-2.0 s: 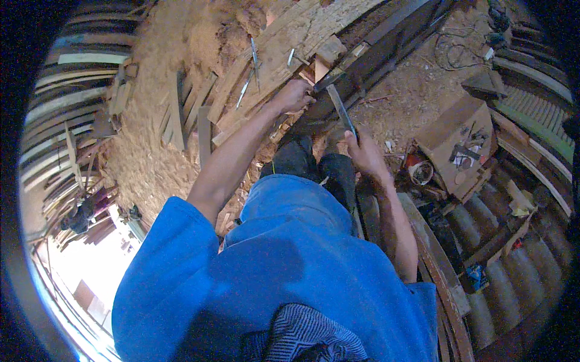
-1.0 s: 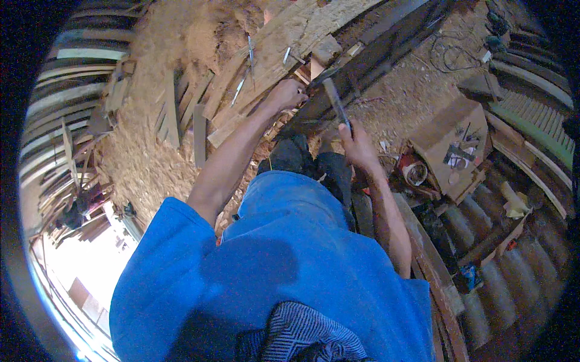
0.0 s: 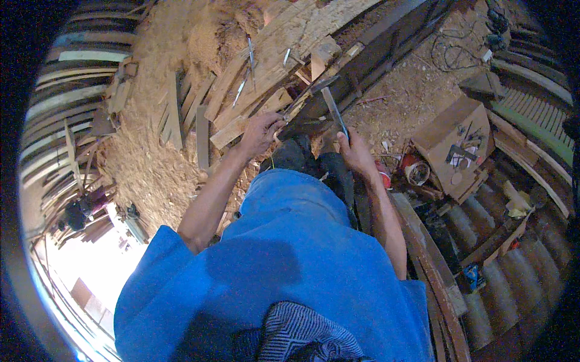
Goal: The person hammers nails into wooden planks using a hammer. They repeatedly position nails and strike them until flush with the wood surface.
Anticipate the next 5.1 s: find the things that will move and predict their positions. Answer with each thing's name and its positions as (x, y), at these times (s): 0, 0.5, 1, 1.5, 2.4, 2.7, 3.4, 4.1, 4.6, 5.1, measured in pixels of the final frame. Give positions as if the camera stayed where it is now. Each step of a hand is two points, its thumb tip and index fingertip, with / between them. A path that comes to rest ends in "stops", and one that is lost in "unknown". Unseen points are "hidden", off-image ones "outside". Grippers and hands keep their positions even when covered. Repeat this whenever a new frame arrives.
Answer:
hammer with dark grip: (335, 113) (335, 114) (334, 113) (335, 113) (334, 114) (334, 113) (333, 114) (346, 123) (340, 118) (339, 109)
left hand: (280, 124)/(281, 118) (304, 109)/(294, 98) (294, 112)/(289, 106) (287, 124)/(284, 111) (294, 114)/(289, 111) (301, 113)/(294, 109) (288, 117)/(284, 114) (307, 95)/(303, 91) (305, 100)/(308, 94) (303, 103)/(304, 96)
right hand: (340, 133)/(343, 135) (338, 134)/(341, 136) (337, 134)/(342, 135) (337, 134)/(341, 131) (336, 134)/(340, 137) (337, 134)/(340, 136) (337, 135)/(340, 138) (346, 149)/(348, 147) (342, 144)/(345, 142) (336, 132)/(339, 135)

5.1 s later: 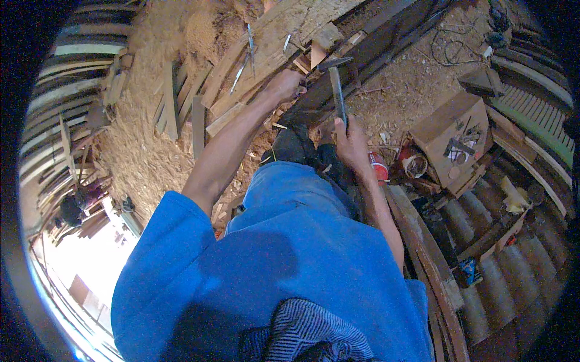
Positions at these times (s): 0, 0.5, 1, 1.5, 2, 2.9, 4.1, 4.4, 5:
hammer with dark grip: (340, 97) (334, 97) (332, 98) (332, 99) (332, 100) (328, 103) (327, 107) (335, 115) (346, 127)
left hand: (303, 91)/(304, 84) (300, 91)/(296, 85) (300, 92)/(295, 86) (299, 93)/(295, 87) (288, 99)/(287, 95) (295, 95)/(291, 91) (297, 93)/(294, 91) (279, 104)/(281, 102) (285, 110)/(281, 97)
right hand: (337, 120)/(340, 123) (334, 118)/(339, 119) (336, 116)/(340, 119) (334, 118)/(339, 118) (334, 119)/(338, 119) (329, 122)/(331, 123) (328, 126)/(332, 126) (335, 136)/(337, 133) (343, 148)/(346, 145)

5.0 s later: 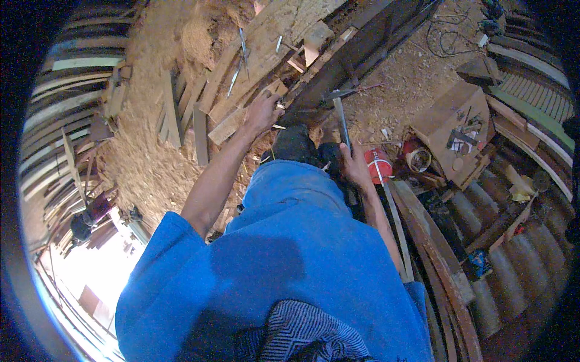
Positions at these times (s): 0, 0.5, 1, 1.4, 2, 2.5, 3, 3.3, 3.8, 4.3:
hammer with dark grip: (343, 124) (345, 128) (348, 129) (347, 131) (347, 134) (353, 135) (351, 135) (355, 139) (352, 137) (350, 137)
left hand: (283, 111)/(277, 98) (267, 125)/(265, 114) (278, 111)/(277, 99) (273, 115)/(278, 106) (274, 107)/(273, 101) (264, 129)/(260, 123) (280, 115)/(273, 111) (264, 128)/(258, 119) (270, 129)/(262, 117) (278, 118)/(257, 118)
right hand: (342, 144)/(345, 142) (343, 145)/(344, 150) stops

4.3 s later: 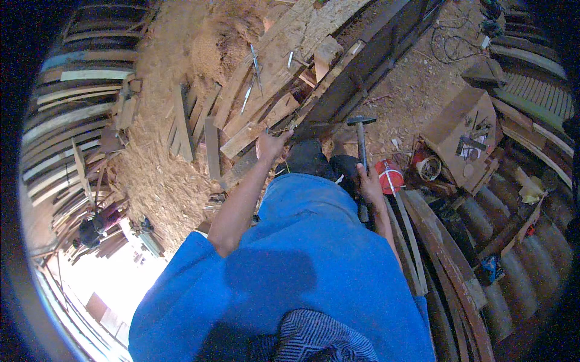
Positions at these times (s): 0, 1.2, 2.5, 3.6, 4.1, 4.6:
hammer with dark grip: (362, 149) (365, 162) (342, 178) (347, 178) (348, 178) (347, 164)
left hand: (291, 133)/(270, 132) (269, 137)/(266, 131) (303, 115)/(296, 110) (308, 120)/(301, 113) (310, 111)/(305, 105) (300, 107)/(301, 103)
right hand: (358, 164)/(360, 166) (358, 173)/(355, 178) (332, 188)/(331, 193) (337, 187)/(336, 191) (339, 188)/(338, 191) (339, 178)/(339, 182)

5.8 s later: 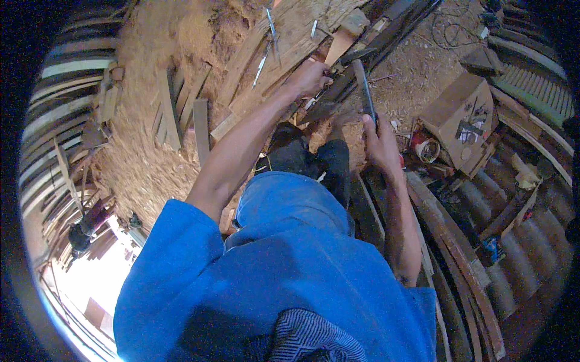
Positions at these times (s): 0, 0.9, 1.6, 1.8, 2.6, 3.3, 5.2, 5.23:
hammer with dark grip: (366, 91) (377, 86) (357, 104) (368, 113) (360, 145) (363, 149) (357, 108) (357, 107)
left hand: (331, 83)/(328, 76) (326, 87)/(326, 79) (323, 90)/(321, 83) (313, 98)/(310, 95) (302, 107)/(311, 97) (295, 97)/(299, 97) (317, 93)/(315, 86) (317, 93)/(315, 86)
right hand: (366, 116)/(368, 120) (375, 111)/(378, 116) (360, 125)/(364, 129) (365, 138)/(367, 141) (356, 164)/(354, 166) (355, 168)/(355, 170) (356, 136)/(361, 128) (356, 134)/(361, 126)

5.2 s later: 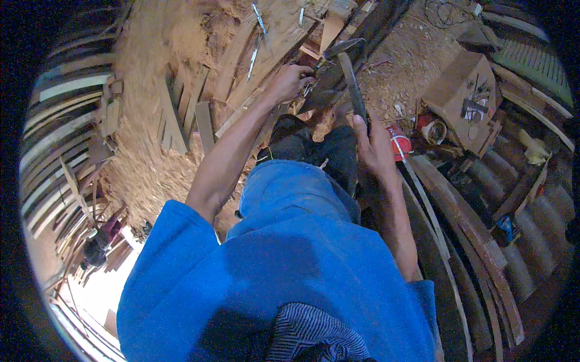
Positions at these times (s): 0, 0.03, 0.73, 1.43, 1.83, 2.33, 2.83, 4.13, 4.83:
hammer with dark grip: (354, 90) (354, 88) (361, 74) (346, 84) (360, 76) (345, 94) (358, 119) hidden (359, 136)
left hand: (313, 80)/(311, 74) (313, 80)/(311, 74) (316, 83)/(311, 76) (314, 84)/(309, 78) (313, 87)/(309, 79) (311, 91)/(311, 81) (285, 112)/(282, 101) (293, 109)/(289, 120) (293, 107)/(290, 120)
right hand: (357, 118)/(361, 109) (356, 116)/(361, 107) (359, 102)/(363, 103) (355, 101)/(362, 100) (356, 104)/(364, 103) (350, 118)/(357, 116) (357, 144)/(360, 140) unknown

